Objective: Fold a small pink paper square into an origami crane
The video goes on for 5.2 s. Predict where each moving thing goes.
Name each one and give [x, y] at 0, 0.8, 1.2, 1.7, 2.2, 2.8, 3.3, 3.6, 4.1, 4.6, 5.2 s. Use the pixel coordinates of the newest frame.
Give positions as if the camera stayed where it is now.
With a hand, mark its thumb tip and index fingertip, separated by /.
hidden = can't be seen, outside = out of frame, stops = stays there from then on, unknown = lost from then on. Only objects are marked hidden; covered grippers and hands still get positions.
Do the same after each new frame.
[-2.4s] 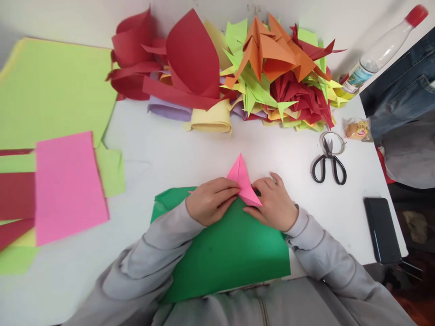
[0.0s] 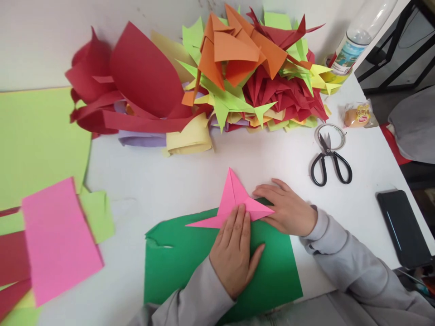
pink folded origami paper: [234, 200] [235, 200] [235, 198] [235, 198] [235, 199] [235, 199] [235, 199] [236, 199] [237, 198] [236, 198] [222, 203]
left hand: [261, 241]/[251, 212] [262, 242]/[253, 211] [263, 243]/[251, 213] [262, 244]/[252, 215] [249, 235]/[244, 210] [252, 239]/[253, 214] [253, 241]/[255, 217] [253, 246]/[257, 221] [257, 245]/[254, 216] [262, 242]/[257, 213] [254, 241]/[240, 214]
right hand: [260, 216]/[256, 211] [277, 196]/[262, 196] [249, 221]/[246, 200] [250, 214]/[247, 199] [251, 215]/[247, 200] [249, 223]/[244, 201] [248, 232]/[245, 197] [246, 244]/[246, 196] [255, 231]/[262, 191] [256, 226]/[261, 191] [254, 219]/[243, 205]

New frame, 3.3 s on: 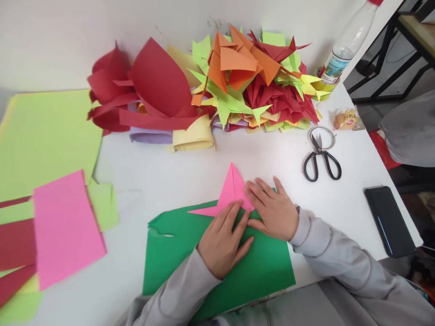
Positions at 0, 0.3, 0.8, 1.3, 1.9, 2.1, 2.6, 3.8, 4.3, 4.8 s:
pink folded origami paper: [233, 193] [233, 193] [234, 192] [234, 192] [221, 196] [217, 202] [234, 204] [233, 197] stops
left hand: [249, 233]/[252, 210] [249, 237]/[252, 214] [252, 236]/[251, 209] [258, 235]/[253, 207] [249, 233]/[237, 208] [245, 229]/[236, 208] [239, 227]/[243, 210] [236, 214]/[244, 209] [239, 222]/[246, 209] [240, 222]/[249, 208]
right hand: [244, 224]/[242, 191] [242, 235]/[243, 190] [250, 223]/[258, 186] [252, 218]/[257, 185] [250, 212]/[240, 199] [247, 218]/[239, 204] [255, 206]/[243, 192] [254, 206]/[247, 210] [259, 223]/[250, 210] [260, 220]/[256, 194]

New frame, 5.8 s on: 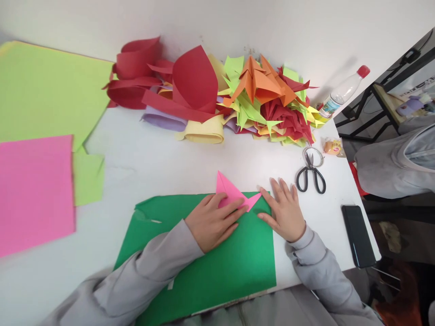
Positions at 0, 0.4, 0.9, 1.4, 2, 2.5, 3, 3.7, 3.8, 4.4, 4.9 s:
pink folded origami paper: [231, 193] [231, 193] [231, 194] [232, 194] [231, 192] [233, 195] [232, 195] [236, 192] [238, 189] [222, 190] [204, 190]
left hand: [234, 221]/[246, 209] [234, 221]/[245, 209] [235, 221]/[247, 209] [235, 220]/[244, 209] [237, 218]/[242, 210] [240, 216]/[242, 212] [240, 218]/[240, 215] [239, 220]/[240, 219] [238, 219]/[238, 222] [233, 211]/[232, 215] [228, 208]/[225, 209]
right hand: [257, 215]/[258, 190] [258, 213]/[260, 189] [264, 204]/[258, 190] [268, 195]/[263, 188] [257, 199]/[259, 193] [243, 203]/[250, 206] [243, 206]/[248, 208] [246, 207]/[247, 209] [246, 204]/[249, 206] [236, 213]/[242, 216] [238, 209]/[244, 212]

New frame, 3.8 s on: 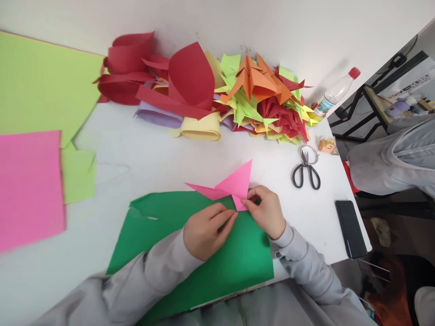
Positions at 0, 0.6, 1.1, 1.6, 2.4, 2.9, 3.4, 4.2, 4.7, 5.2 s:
pink folded origami paper: [235, 186] [220, 186] [202, 186] [197, 183] [198, 182] [194, 181] [205, 182] [233, 195] [229, 201] [234, 195]
left hand: [236, 214]/[236, 217] [231, 206]/[230, 210] [226, 203]/[223, 204] [223, 200]/[221, 201] [222, 200]/[220, 200] [219, 198]/[216, 197] [226, 201]/[223, 204] [242, 218]/[224, 234] [231, 209]/[225, 230] [238, 216]/[223, 231]
right hand: [244, 200]/[246, 201] [234, 207]/[240, 211] [236, 204]/[242, 207] [241, 201]/[241, 205] [242, 201]/[244, 208] [242, 202]/[245, 201] [247, 197]/[243, 200] [237, 209]/[241, 221] [232, 212]/[226, 221] [237, 205]/[243, 217]

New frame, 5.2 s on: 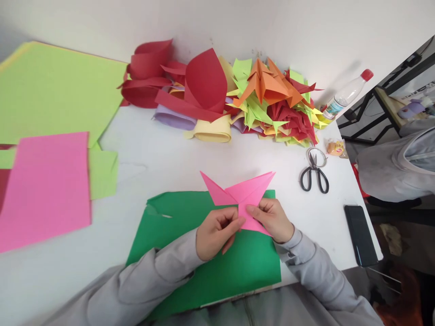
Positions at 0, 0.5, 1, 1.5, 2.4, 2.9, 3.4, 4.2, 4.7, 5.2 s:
left hand: [249, 218]/[233, 232] [233, 203]/[228, 210] [223, 193]/[219, 193] [242, 231]/[250, 217] [242, 217]/[245, 203] [243, 217]/[245, 206] [239, 217]/[247, 213] [244, 213]/[243, 215] [245, 216]/[246, 217] [243, 210]/[243, 212]
right hand: [247, 206]/[252, 219] [251, 209]/[258, 218] [276, 191]/[273, 183] [249, 208]/[240, 201] [243, 229]/[228, 219] [250, 228]/[252, 220] [250, 221]/[254, 215] [246, 222]/[246, 204] [246, 222]/[247, 211] [247, 222]/[247, 208]

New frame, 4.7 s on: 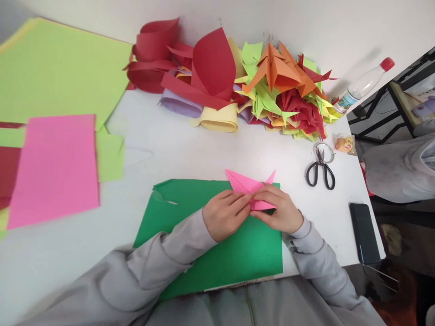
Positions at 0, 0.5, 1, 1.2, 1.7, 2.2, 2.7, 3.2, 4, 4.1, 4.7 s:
pink folded origami paper: [249, 189] [250, 190] [251, 189] [249, 189] [247, 186] [248, 187] [246, 179] stops
left hand: [249, 207]/[250, 209] [248, 201]/[247, 203] [246, 199]/[250, 199] [242, 198]/[251, 196] [239, 198]/[239, 203] [234, 199]/[242, 201] [234, 198]/[243, 196] [234, 199]/[239, 199] [231, 199]/[237, 199] [231, 200]/[239, 200] [234, 203]/[240, 200]
right hand: [250, 213]/[251, 202] [251, 213]/[251, 199] [248, 216]/[248, 197] [250, 213]/[248, 195] [256, 204]/[250, 194] [253, 196]/[250, 192] [255, 191]/[250, 189] [258, 193]/[250, 192] [256, 195]/[250, 189] [255, 195]/[249, 189] [254, 195]/[246, 191]

